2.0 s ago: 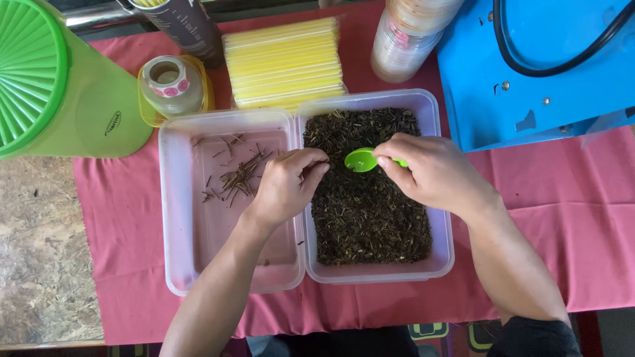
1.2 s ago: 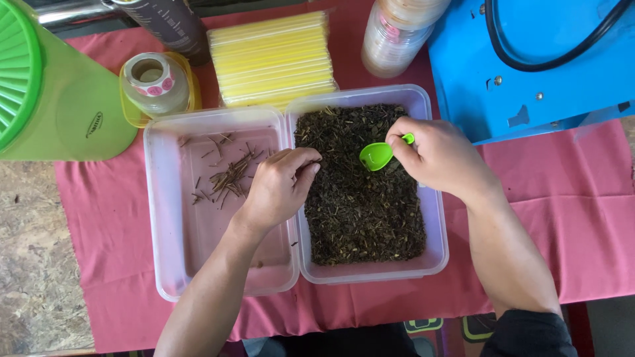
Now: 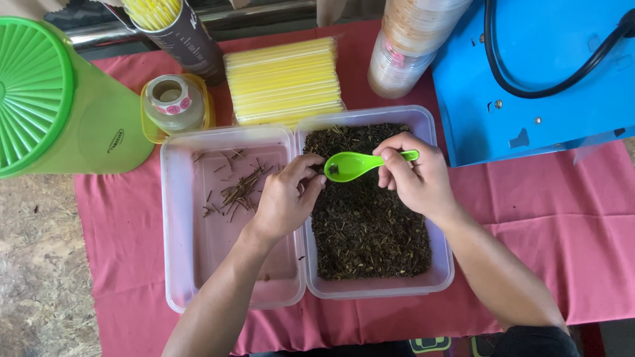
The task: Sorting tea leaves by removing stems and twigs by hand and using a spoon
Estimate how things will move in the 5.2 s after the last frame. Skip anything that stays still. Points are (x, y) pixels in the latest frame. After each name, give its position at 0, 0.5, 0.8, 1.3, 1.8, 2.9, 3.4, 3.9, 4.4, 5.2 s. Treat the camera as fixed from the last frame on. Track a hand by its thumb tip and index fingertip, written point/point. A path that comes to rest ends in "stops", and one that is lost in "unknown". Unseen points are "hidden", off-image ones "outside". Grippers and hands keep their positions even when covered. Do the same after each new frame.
green plastic spoon: (367, 163) (364, 162) (348, 169) (360, 162) (362, 165) (368, 165) (378, 160) (383, 141) (388, 148) (390, 153)
left hand: (320, 176)/(321, 161) (316, 169)/(317, 168) (316, 168)/(318, 167) (314, 164)/(318, 166) (324, 173)/(326, 170) (315, 170)/(322, 156) (315, 171)/(320, 158) (316, 171)/(320, 159) (316, 172)/(324, 166) (306, 165)/(312, 152)
right hand: (381, 150)/(375, 157) (372, 176)/(367, 172) (360, 173)/(357, 173) (377, 154)/(372, 158) (380, 157)/(372, 161) (383, 159)/(376, 163) (393, 152)/(392, 153) (390, 144)/(390, 140) (399, 135)/(399, 142) (407, 132)/(402, 143)

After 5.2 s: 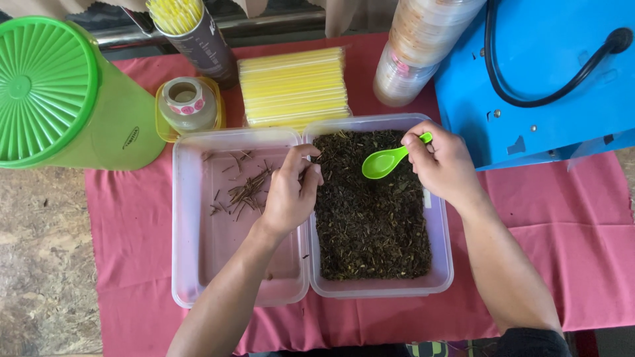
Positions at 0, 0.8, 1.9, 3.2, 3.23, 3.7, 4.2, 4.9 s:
green plastic spoon: (394, 157) (383, 165) (385, 162) (366, 174) stops
left hand: (313, 166)/(319, 154) (318, 170)/(330, 163) (318, 169)/(321, 165) (332, 189)/(352, 184) (333, 187)/(352, 182) (355, 190)/(364, 185) (352, 184)/(342, 168) (337, 178)/(336, 172)
right hand: (410, 138)/(405, 148) (393, 149)/(393, 157) (400, 142)/(395, 150) (381, 154)/(376, 163) (381, 154)/(376, 163) (379, 155)/(375, 164) (385, 155)/(381, 164) (382, 156)/(378, 170)

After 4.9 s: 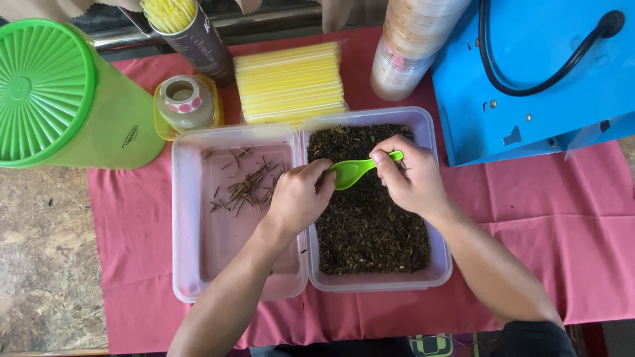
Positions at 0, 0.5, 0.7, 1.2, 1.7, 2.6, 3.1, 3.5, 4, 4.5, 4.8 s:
green plastic spoon: (362, 168) (369, 160) (369, 164) (350, 177) (363, 160) (374, 166) (371, 172) (374, 171) (381, 167) (377, 166) (371, 168)
thin brown tea stem: hidden hidden hidden hidden hidden hidden hidden hidden (356, 179) (347, 174) (343, 178)
left hand: (333, 174)/(332, 168) (306, 166)/(315, 156) (280, 167)/(282, 140) (247, 186)/(249, 183) (299, 189)/(303, 187) (323, 165)/(330, 162) (323, 169)/(333, 168) (324, 171)/(332, 167) (326, 176)/(333, 169) (334, 173)/(335, 169) (337, 180)/(333, 178)
right hand: (377, 150)/(373, 165) (389, 141)/(383, 149) (384, 144)/(380, 153) (366, 156)/(359, 164) (384, 144)/(377, 149) (384, 162)/(380, 162) (380, 162)/(380, 169) (385, 155)/(385, 166) (395, 145)/(392, 155) (397, 152)/(389, 160) (388, 152)/(382, 160)

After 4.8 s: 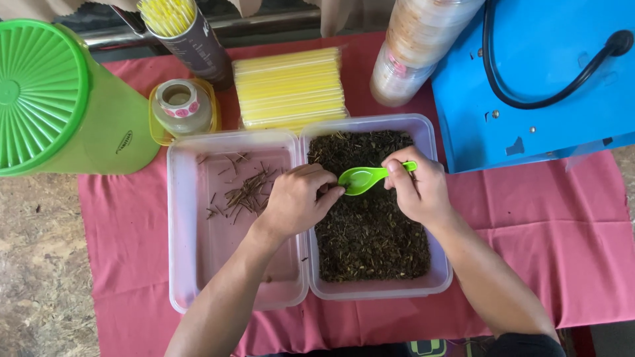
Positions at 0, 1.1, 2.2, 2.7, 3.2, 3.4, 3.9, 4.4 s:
green plastic spoon: (374, 176) (369, 178) (370, 174) (353, 168) (349, 175) (362, 157) (356, 163) (352, 169)
left hand: (338, 187)/(335, 185) (338, 183)/(332, 188) (334, 180)/(330, 183) (310, 190)/(307, 193) (297, 189)/(296, 188) (301, 183)/(297, 178) (300, 164)/(295, 163) (265, 178)/(267, 172)
right hand: (392, 160)/(385, 168) (384, 169)/(378, 176) (386, 164)/(381, 170) (361, 170)/(361, 162) (363, 174)/(361, 176) (376, 155)/(372, 156) (370, 159)/(366, 161) (366, 164)/(360, 165)

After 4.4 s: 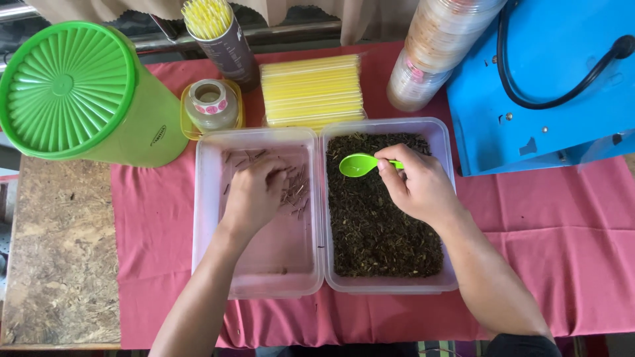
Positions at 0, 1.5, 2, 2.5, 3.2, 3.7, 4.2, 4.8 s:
green plastic spoon: (369, 164) (372, 167) (367, 165) (373, 160) (369, 162) (376, 154) (367, 164) (391, 137)
left hand: (285, 173)/(287, 168) (328, 182)/(319, 185) (329, 181)/(320, 184) (329, 178)/(320, 182) (335, 171)/(333, 172) stops
right hand: (383, 159)/(377, 161) (383, 162)/(380, 168) (382, 156)/(376, 165) (390, 150)/(386, 158) (382, 155)/(377, 161) (391, 147)/(385, 149) (370, 162)/(364, 157) (393, 145)/(380, 128)

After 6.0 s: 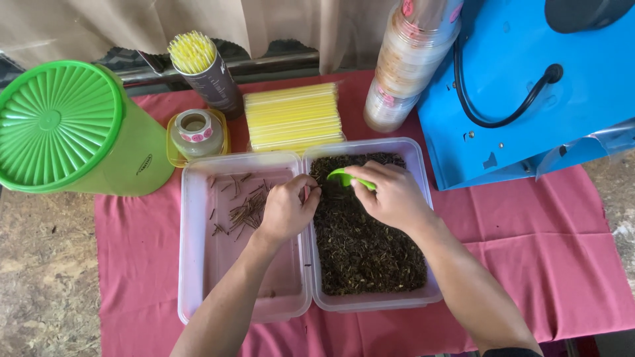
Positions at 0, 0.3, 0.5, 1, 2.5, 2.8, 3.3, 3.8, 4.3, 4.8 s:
green plastic spoon: (349, 178) (371, 162) (365, 169) (371, 176) (369, 185) (373, 179) (373, 170) (373, 189) (377, 179) (359, 186)
right hand: (355, 178)/(342, 169) (376, 166)/(365, 154) (369, 174)/(360, 167) (361, 184)/(357, 188) (363, 190)/(363, 201) (367, 183)/(366, 194) (383, 170)/(379, 176) (374, 195)/(380, 210) (378, 173)/(373, 183) (366, 181)/(371, 197)

